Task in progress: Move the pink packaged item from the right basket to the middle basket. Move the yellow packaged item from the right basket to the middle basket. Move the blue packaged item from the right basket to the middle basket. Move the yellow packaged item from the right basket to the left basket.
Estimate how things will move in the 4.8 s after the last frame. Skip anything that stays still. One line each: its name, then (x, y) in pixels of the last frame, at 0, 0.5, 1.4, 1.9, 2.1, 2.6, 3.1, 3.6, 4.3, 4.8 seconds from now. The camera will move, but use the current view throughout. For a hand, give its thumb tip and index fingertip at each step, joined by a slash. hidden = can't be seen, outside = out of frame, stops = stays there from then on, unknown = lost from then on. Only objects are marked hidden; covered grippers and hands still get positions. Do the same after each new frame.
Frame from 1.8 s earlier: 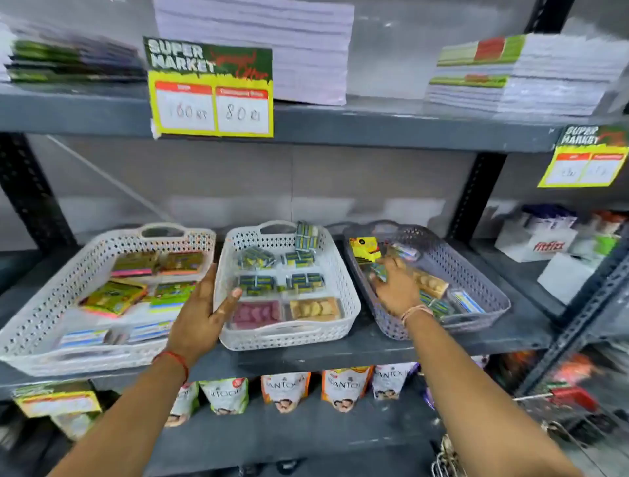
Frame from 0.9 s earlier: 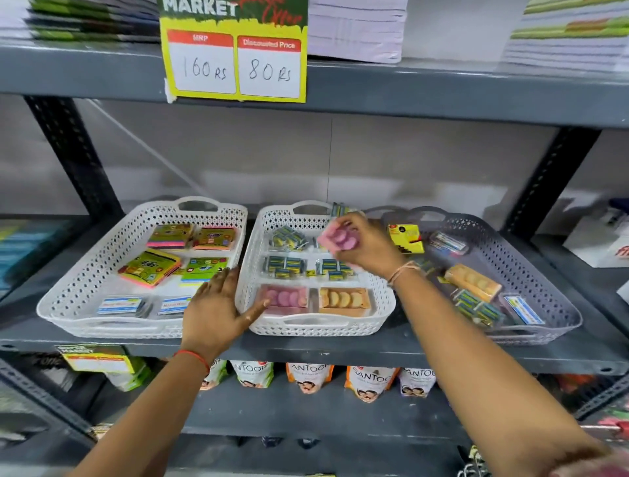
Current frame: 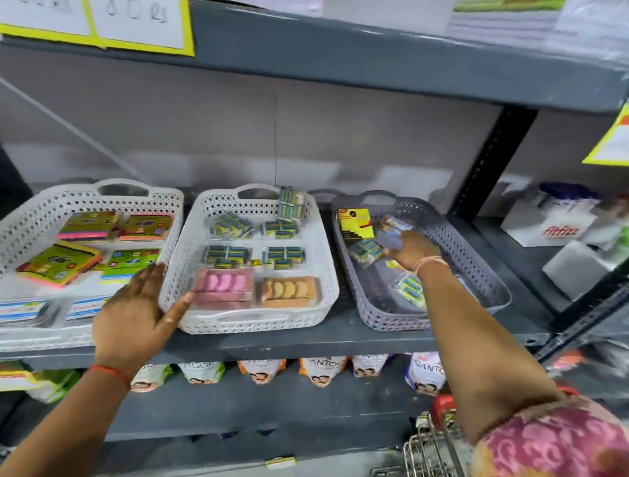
yellow-orange eraser box: (403, 243) (384, 213) (289, 281) stops
blue-green striped pack: (366, 252) (366, 252) (366, 252) (367, 259) (373, 224) (217, 235) (226, 252) stops
blue-green striped pack: (410, 290) (410, 290) (410, 290) (410, 290) (410, 290) (410, 290) (410, 290) (407, 287) (298, 222) (283, 252)
left hand: (198, 286)/(162, 272) (200, 287)/(159, 271) (198, 286)/(160, 274) (199, 291)/(164, 265) (190, 284)/(165, 259) (200, 294)/(179, 251) (197, 292)/(174, 252) (260, 311)/(234, 271) (224, 292)/(193, 266) (224, 294)/(193, 262)
right hand: (384, 251)/(399, 237) (379, 227)/(388, 217) (377, 247)/(357, 225) (376, 278)/(377, 252) (379, 248)/(388, 230) (224, 258)/(227, 229) (247, 257)/(252, 225) (406, 305)/(415, 288) (303, 245)/(299, 212) (284, 253)/(281, 217)

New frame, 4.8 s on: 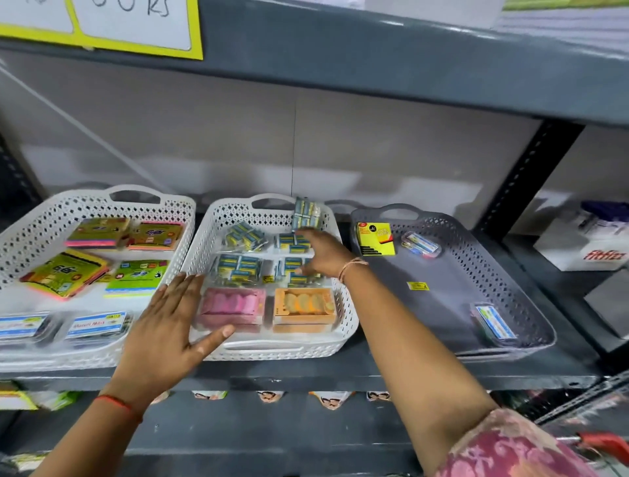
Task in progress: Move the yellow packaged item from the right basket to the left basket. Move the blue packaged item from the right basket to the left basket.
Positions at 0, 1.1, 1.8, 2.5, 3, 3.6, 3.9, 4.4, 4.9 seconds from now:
yellow sticky note pack: (375, 238) (384, 266) (141, 231) (125, 279) (130, 275) stops
clear box with blue label: (494, 324) (494, 324) hidden hidden hidden (453, 312) (429, 297) (246, 221) (29, 284)
left hand: (233, 323)/(202, 280) (234, 325)/(202, 271) (26, 330)/(8, 294) (30, 337)/(15, 291) (225, 322)/(207, 266) (273, 341)/(253, 280) (270, 341)/(253, 278) (92, 311)/(74, 257) outside
right hand: (299, 270)/(297, 231) (387, 284)/(378, 254) (148, 262)/(145, 219) (126, 299)/(125, 259) (322, 243)/(332, 214) (451, 319)/(449, 284) (437, 322)/(442, 302) (237, 256)/(248, 224) (17, 320)/(30, 281)

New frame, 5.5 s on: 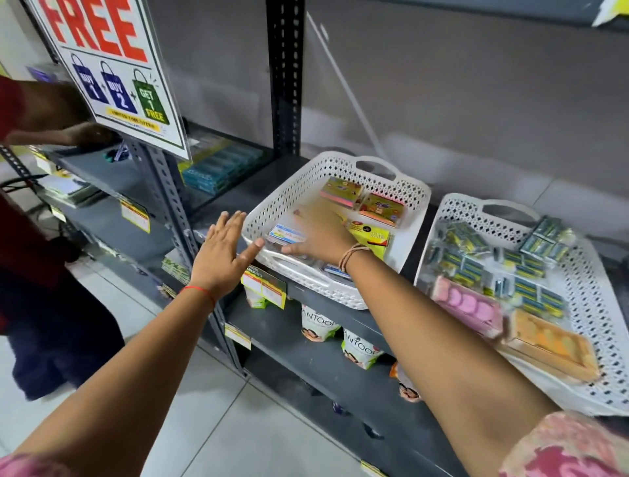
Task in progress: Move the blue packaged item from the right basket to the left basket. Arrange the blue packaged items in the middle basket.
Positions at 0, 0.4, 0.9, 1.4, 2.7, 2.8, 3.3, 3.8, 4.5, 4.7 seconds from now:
clear box with blue label: outside outside outside outside (344, 256) (343, 255) (344, 254) (338, 255) stops
blue-green striped pack: (465, 238) (465, 238) (465, 238) (465, 238) (465, 238) (465, 238) (465, 238) (465, 238) (474, 229) (486, 228)
left hand: (261, 240)/(244, 211) (423, 244)/(394, 196) (561, 351)/(512, 279) (562, 353)/(514, 279) (281, 240)/(254, 209) (279, 241)/(254, 210) (281, 239)/(255, 208) (446, 270)/(417, 209) (457, 298)/(432, 239) (457, 295)/(432, 239)
right hand: (282, 249)/(299, 204) (428, 216)/(453, 185) outside outside (355, 279)/(347, 257) (355, 279)/(347, 257) (356, 279)/(346, 253) (444, 254)/(445, 222) (451, 243)/(469, 233) (471, 246)/(472, 223)

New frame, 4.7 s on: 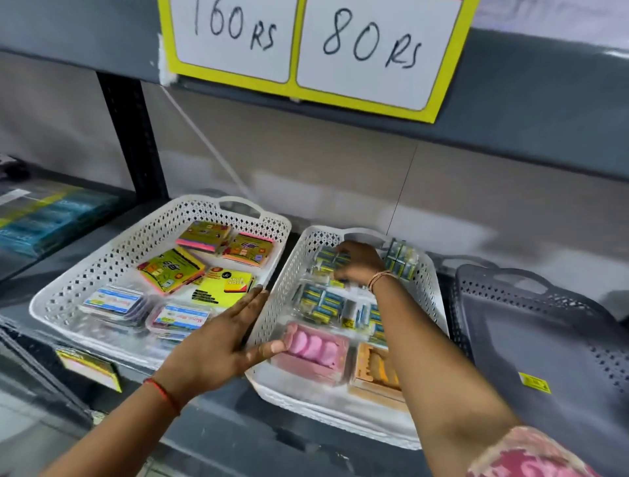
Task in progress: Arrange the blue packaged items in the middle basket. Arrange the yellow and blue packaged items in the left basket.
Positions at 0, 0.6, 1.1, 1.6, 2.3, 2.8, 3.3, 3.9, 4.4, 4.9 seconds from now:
yellow-orange eraser box: (377, 369) (377, 369) (377, 369) (377, 369) (377, 369) (377, 369) (377, 369) (378, 367) (396, 372) (396, 372)
clear box with blue label: (113, 301) (113, 301) (113, 301) (113, 301) (113, 301) (113, 301) (113, 301) (113, 301) (113, 301) (141, 299)
clear box with blue label: (180, 317) (180, 317) (180, 317) (180, 317) (180, 317) (180, 317) (180, 317) (180, 317) (180, 317) (196, 316)
blue-green striped pack: (401, 260) (386, 266) (375, 272) (372, 280) (376, 280) (387, 281) stops
left hand: (280, 348)/(271, 283) (277, 350)/(272, 284) (280, 350)/(271, 281) (330, 271)/(337, 235) (332, 283)/(342, 247) (320, 327)/(333, 296) (339, 348)/(342, 300) (309, 376)/(327, 325) (127, 308)/(150, 268) (117, 322)/(149, 295)
right hand: (333, 277)/(335, 253) (399, 265)/(381, 254) (384, 288)/(378, 260) (381, 305)/(377, 268) (384, 301)/(381, 256) (378, 342)/(377, 297) (366, 358)/(377, 299) (380, 401)/(376, 328) (178, 335)/(195, 275) (190, 347)/(200, 308)

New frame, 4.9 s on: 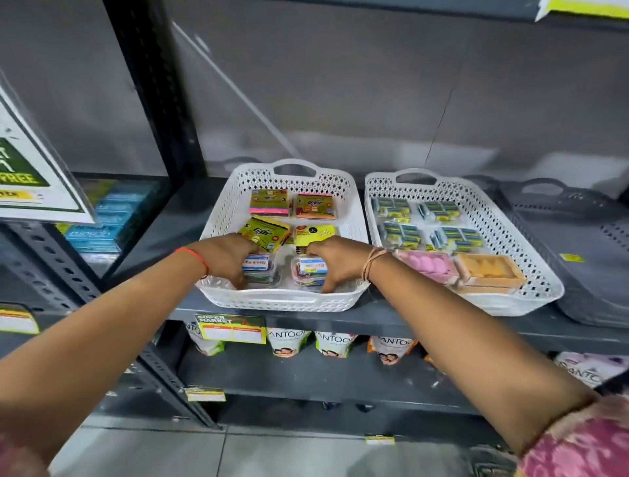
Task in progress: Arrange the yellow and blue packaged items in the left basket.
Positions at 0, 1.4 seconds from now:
left hand: (244, 286)/(256, 260) (221, 174)/(247, 221)
right hand: (322, 290)/(311, 259) (307, 180)/(300, 220)

